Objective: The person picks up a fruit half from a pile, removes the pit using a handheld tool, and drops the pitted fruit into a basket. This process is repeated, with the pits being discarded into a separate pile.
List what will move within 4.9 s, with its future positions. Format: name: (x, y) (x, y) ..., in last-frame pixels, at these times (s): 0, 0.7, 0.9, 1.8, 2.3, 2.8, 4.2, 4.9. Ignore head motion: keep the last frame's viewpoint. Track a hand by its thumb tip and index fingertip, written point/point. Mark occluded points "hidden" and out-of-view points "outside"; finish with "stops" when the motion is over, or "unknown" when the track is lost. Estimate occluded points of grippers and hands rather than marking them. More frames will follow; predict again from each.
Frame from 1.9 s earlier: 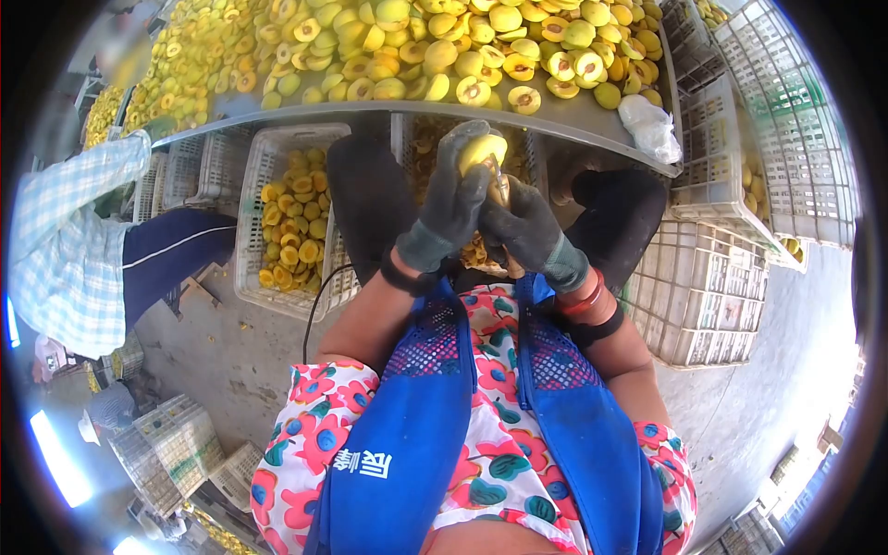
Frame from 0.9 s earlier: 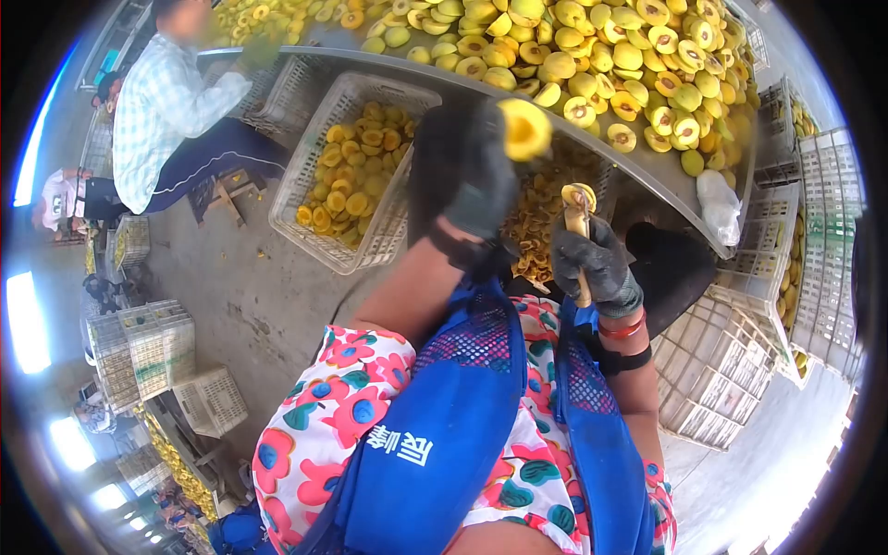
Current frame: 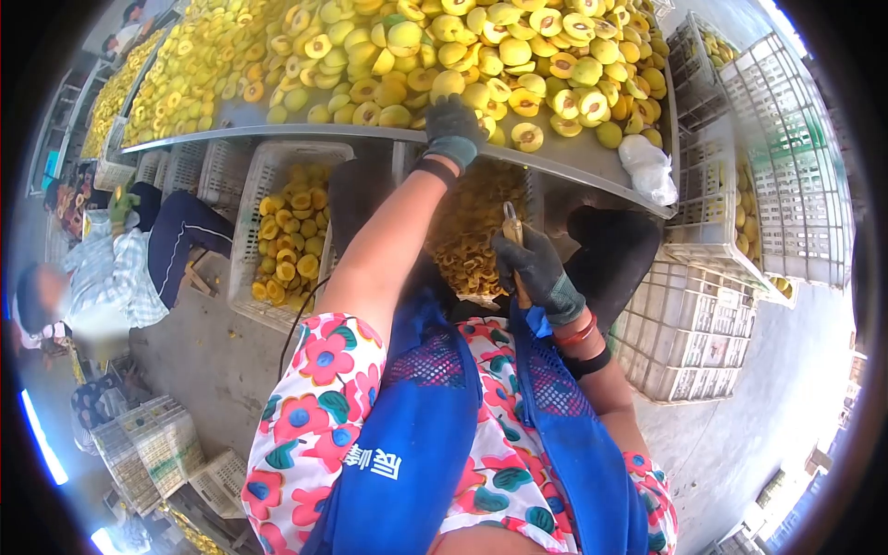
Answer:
wooden-handled pitting tool: (513, 233) (544, 202) (533, 212) (510, 227) (508, 240) (501, 255) (531, 242) (525, 225)
yellow peach half: hidden (502, 190) (500, 191) (503, 195) (499, 200) (502, 215) hidden hidden
yellow peach half: (527, 136) (527, 136) (527, 136) (527, 136) (527, 136) (527, 136) (530, 131) (510, 196)
left hand: (483, 127)/(469, 115) (510, 198)/(494, 161) (506, 197)/(492, 166) (498, 209)/(507, 176) (504, 213)/(506, 176) (497, 217)/(516, 194) (535, 143)/(527, 113) (507, 197)/(508, 163)
right hand: (498, 241)/(501, 251) (523, 200)/(541, 186) (506, 220)/(524, 201) (487, 242)/(490, 223) (487, 262)/(480, 251) (488, 276)/(478, 272) (513, 250)/(519, 252) (498, 236)/(501, 233)

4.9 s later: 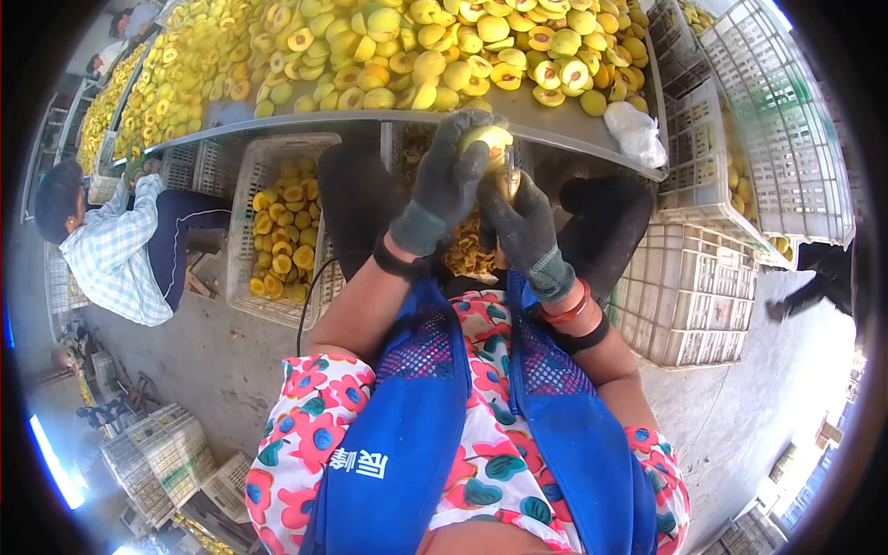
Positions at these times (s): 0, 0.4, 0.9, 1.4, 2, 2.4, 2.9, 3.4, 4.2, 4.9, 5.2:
wooden-handled pitting tool: (509, 180) (494, 188) (483, 194) (470, 195) (464, 208) (465, 215) (478, 196) (487, 204) (489, 181) (481, 189) (478, 190)
yellow peach half: (487, 144) (478, 149) (475, 149) (461, 158) (460, 167) (471, 175) (238, 194) hidden hidden hidden hidden
left hand: (485, 148)/(485, 119) (477, 154)/(477, 128) (475, 162)/(467, 131) (456, 169)/(459, 138) (449, 172)/(461, 145) (456, 168)/(473, 156) (270, 120)/(259, 115) (446, 101)/(424, 86) (460, 150)/(459, 128) (450, 146)/(466, 134) (451, 147)/(467, 139)
right hand: (483, 193)/(486, 191) (471, 199)/(470, 191) (464, 199)/(461, 206) (452, 219)/(447, 214) (447, 229)/(445, 232) (460, 230)/(456, 241) (464, 208)/(468, 221) (471, 214)/(476, 221) (471, 190)/(481, 184) (463, 204)/(468, 184) (461, 205)/(466, 185)

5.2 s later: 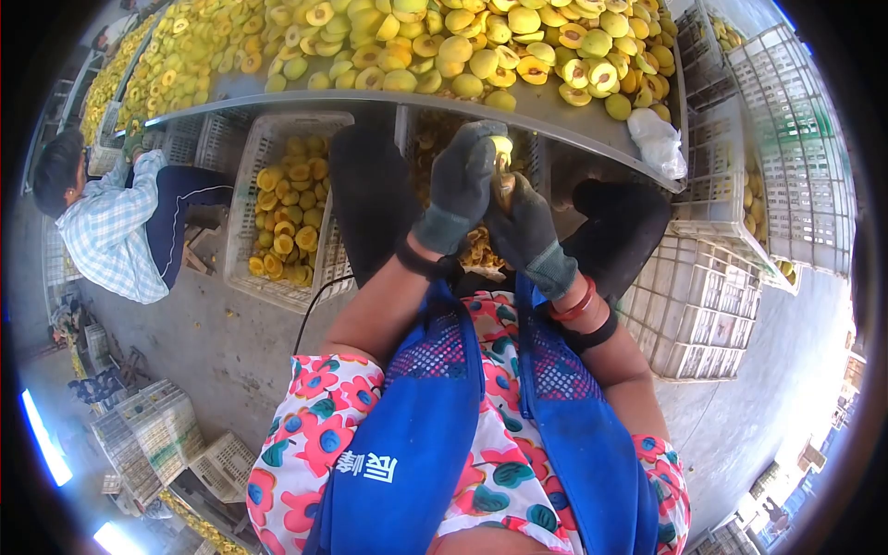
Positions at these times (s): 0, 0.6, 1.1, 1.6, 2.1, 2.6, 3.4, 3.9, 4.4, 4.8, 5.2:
wooden-handled pitting tool: (505, 187) (499, 184) (505, 212) (496, 199) (502, 187) (541, 165) (565, 144) (566, 147) (555, 153) (548, 117) (563, 111)
yellow peach half: (498, 148) (490, 147) (505, 169) (314, 138) hidden hidden hidden hidden hidden hidden hidden
yellow peach half: hidden hidden hidden hidden hidden (480, 69) (518, 141) (519, 155) (481, 119) (463, 108) (459, 105)
yellow peach half: hidden hidden hidden hidden hidden (491, 76) (531, 143) (528, 164) (518, 165) (524, 89) (525, 96)
left hand: (486, 141)/(500, 133) (485, 145)/(494, 130) (498, 163)/(513, 148) (298, 129)/(299, 124) (427, 83)/(398, 78) (489, 79)/(476, 45) (535, 174)/(525, 112) (536, 187)/(535, 131) (478, 126)/(463, 83) (450, 116)/(450, 77) (474, 134)/(449, 78)
right hand: (486, 202)/(492, 181) (479, 199)/(488, 182) (495, 227)/(485, 233) (481, 213)/(479, 221) (486, 196)/(490, 210) (524, 169)/(520, 175) (537, 148)/(538, 128) (549, 146)/(534, 139) (542, 156)/(525, 154) (544, 83)/(535, 85) (547, 100)/(544, 95)

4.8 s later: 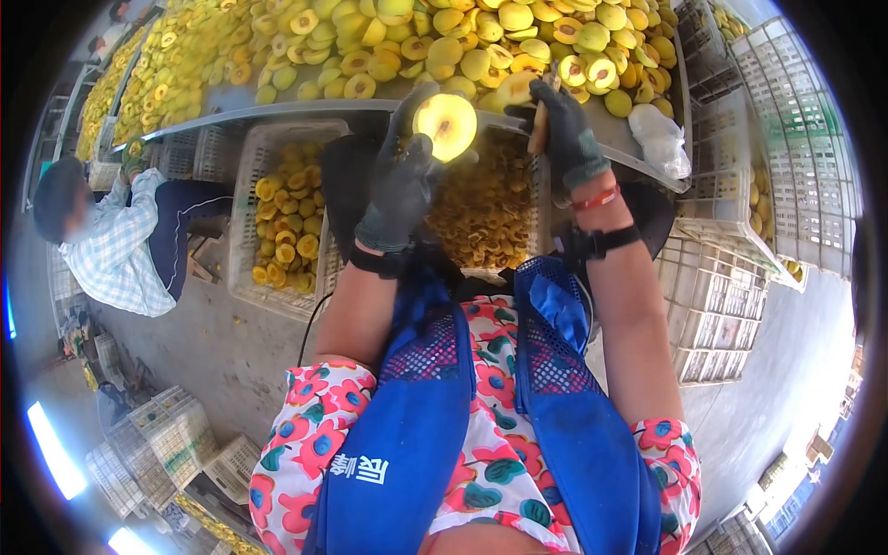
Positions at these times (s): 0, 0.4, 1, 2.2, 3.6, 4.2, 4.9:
wooden-handled pitting tool: (541, 122) (558, 113) (509, 194) (508, 211) (482, 218) (480, 194) (471, 207)
yellow peach half: (445, 126) (442, 122) (483, 167) (483, 189) (437, 159) hidden hidden
peach pit with yellow flesh: hidden hidden hidden hidden (492, 188) (478, 173) (468, 187)
left hand: (429, 139)/(431, 91) (458, 153)/(430, 92) (466, 176)/(477, 125) (478, 209)/(498, 158) (378, 136)/(453, 129) (257, 228)/(252, 219) (370, 187)/(355, 165)
right hand: (536, 86)/(526, 88) (541, 102)/(538, 96) (489, 210)/(491, 205) (501, 221)/(479, 228) (465, 234)/(462, 230) (471, 198)/(477, 206) (462, 220)/(472, 211)

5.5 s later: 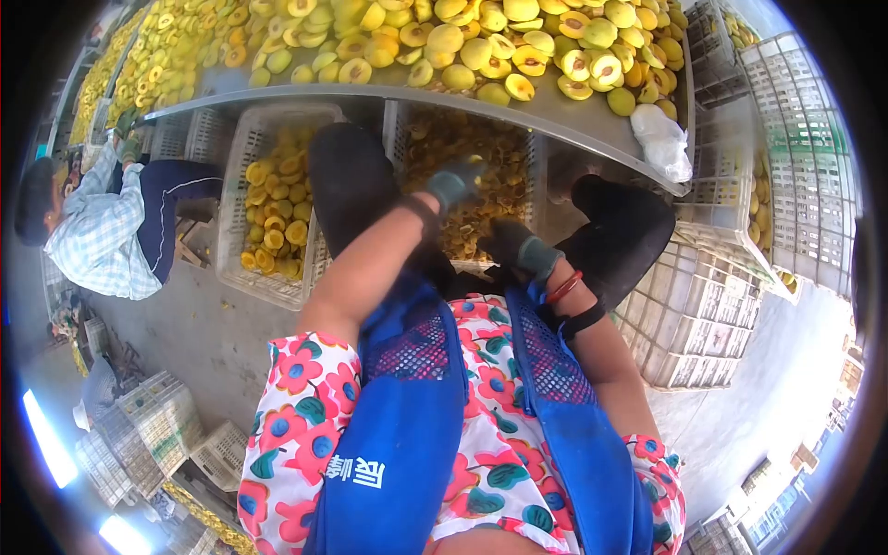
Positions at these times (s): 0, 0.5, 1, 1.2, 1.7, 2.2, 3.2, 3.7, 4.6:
wooden-handled pitting tool: (495, 203) (518, 207) (551, 187) (552, 179) (527, 186) (501, 220) (529, 199) (547, 187) (554, 196)
yellow peach half: (519, 87) (519, 87) (531, 95) (523, 115) (527, 153) (433, 120) hidden hidden hidden
yellow peach half: hidden hidden hidden hidden hidden hidden hidden (552, 67) (488, 158)
left hand: (485, 165)/(474, 164) (522, 97)/(504, 79) (527, 94)/(519, 80) (522, 112)/(513, 92) (516, 151)/(515, 128) (397, 118)/(413, 100) (531, 61)/(512, 38) (560, 73)/(540, 54) (472, 137)/(486, 120)
right hand: (479, 242)/(490, 235) (504, 218)/(514, 207) (534, 200)/(543, 187) (532, 195)/(548, 176) (513, 193)/(516, 189) (494, 226)/(483, 228) (514, 210)/(521, 206) (531, 197)/(541, 193) (513, 209)/(530, 186)

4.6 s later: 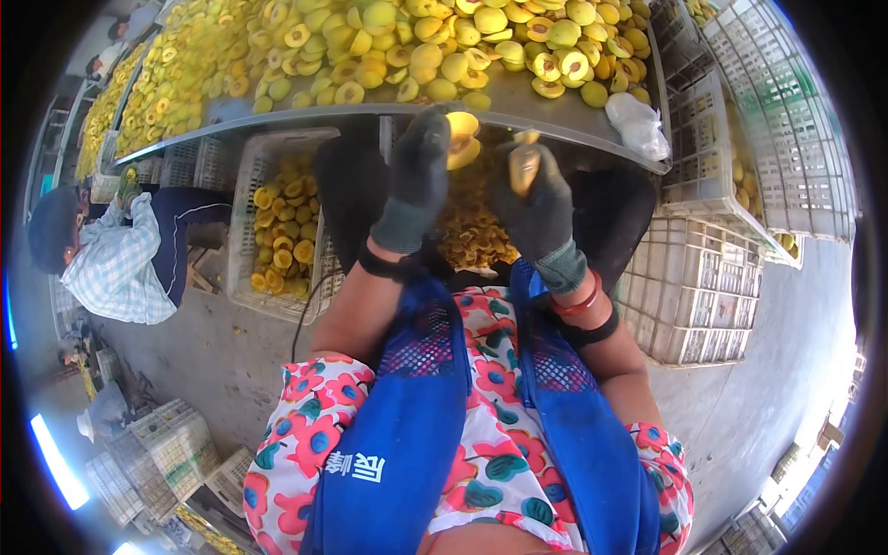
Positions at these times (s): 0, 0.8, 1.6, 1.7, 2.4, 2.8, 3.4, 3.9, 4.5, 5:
wooden-handled pitting tool: (523, 166) (469, 184) (489, 186) (486, 184) (488, 194) (506, 169) (510, 169) (539, 151) (498, 175) (493, 179)
yellow peach half: (461, 140) (465, 148) (258, 139) (256, 165) hidden hidden hidden hidden hidden hidden
yellow peach half: hidden hidden hidden hidden hidden (465, 85) (496, 130) (502, 137) (478, 138) (480, 141)
left hand: (443, 121)/(457, 111) (448, 140)/(458, 127) (276, 116)/(253, 116) (312, 95)/(287, 89) (464, 90)/(440, 72) (453, 79)/(468, 76) (493, 140)/(494, 108) (502, 156)/(487, 110) (467, 134)/(466, 110) (477, 150)/(481, 122)
right hand: (488, 182)/(502, 162) (453, 204)/(454, 186) (476, 199)/(478, 205) (472, 197)/(474, 203) (474, 210)/(479, 206) (487, 188)/(492, 185) (486, 184)/(487, 171) (517, 157)/(516, 149) (475, 191)/(480, 174) (470, 195)/(463, 180)

